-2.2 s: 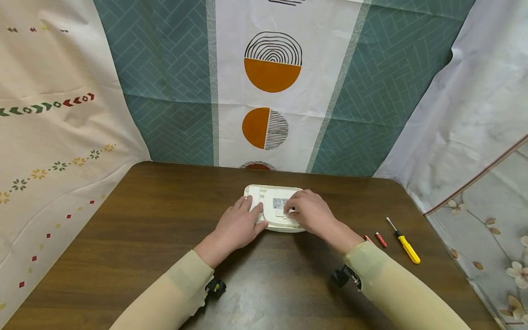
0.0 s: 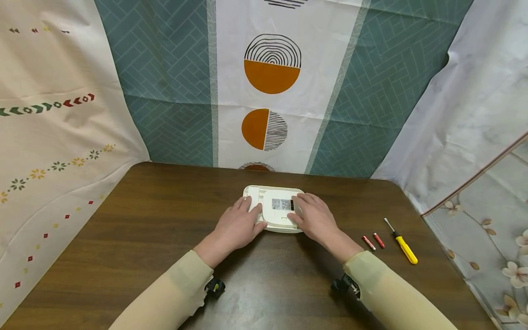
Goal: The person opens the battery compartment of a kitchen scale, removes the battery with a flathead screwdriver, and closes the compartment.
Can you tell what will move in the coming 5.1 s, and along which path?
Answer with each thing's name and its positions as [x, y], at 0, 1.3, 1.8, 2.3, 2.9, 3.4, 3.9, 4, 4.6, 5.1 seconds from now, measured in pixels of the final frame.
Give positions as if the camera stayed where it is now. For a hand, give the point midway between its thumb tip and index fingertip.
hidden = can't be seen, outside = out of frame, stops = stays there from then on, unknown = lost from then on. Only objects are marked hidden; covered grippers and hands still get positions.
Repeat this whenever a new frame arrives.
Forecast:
white and pale green kitchen scale: [275, 209] [276, 209] [276, 209] [274, 209] [278, 205] [284, 207] [287, 206] [286, 207] [281, 211] [278, 217]
right hand: [290, 207] [294, 219] [294, 219] [293, 219] [295, 213] [303, 211] [306, 206] [306, 203] [306, 199] [301, 209]

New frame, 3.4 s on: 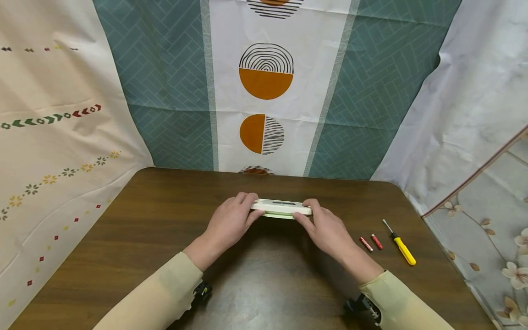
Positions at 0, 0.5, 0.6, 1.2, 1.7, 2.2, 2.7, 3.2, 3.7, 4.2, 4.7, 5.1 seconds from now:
white and pale green kitchen scale: [279, 208] [281, 207] [280, 208] [276, 212] [273, 218] [271, 225] [270, 229] [270, 229] [270, 231] [269, 230] [269, 231] [269, 235]
left hand: [257, 208] [252, 206] [252, 206] [251, 200] [250, 201] [245, 206] [243, 210] [244, 211] [242, 216] [238, 221] [239, 236] [240, 249]
right hand: [297, 212] [300, 207] [300, 204] [300, 200] [296, 210] [291, 223] [292, 231] [295, 230] [297, 228] [300, 222] stops

